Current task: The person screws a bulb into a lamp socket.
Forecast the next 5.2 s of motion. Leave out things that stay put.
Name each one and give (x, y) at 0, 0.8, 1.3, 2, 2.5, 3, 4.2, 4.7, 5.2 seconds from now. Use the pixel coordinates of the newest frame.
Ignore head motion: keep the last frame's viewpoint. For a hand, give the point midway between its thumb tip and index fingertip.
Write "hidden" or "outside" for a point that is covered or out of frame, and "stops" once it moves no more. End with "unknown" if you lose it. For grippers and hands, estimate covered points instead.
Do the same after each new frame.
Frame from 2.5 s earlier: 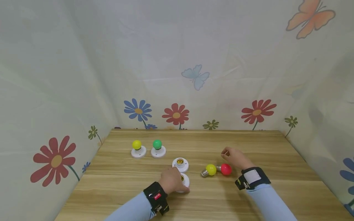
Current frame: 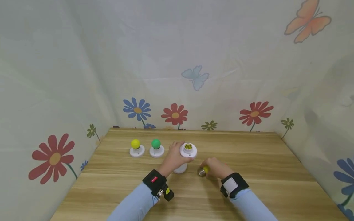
yellow light bulb: (204, 171) (204, 171) (206, 155) (190, 141) (188, 144) stops
right hand: (207, 171) (206, 171) (205, 154) (188, 140) (186, 142) (187, 140) (188, 142) stops

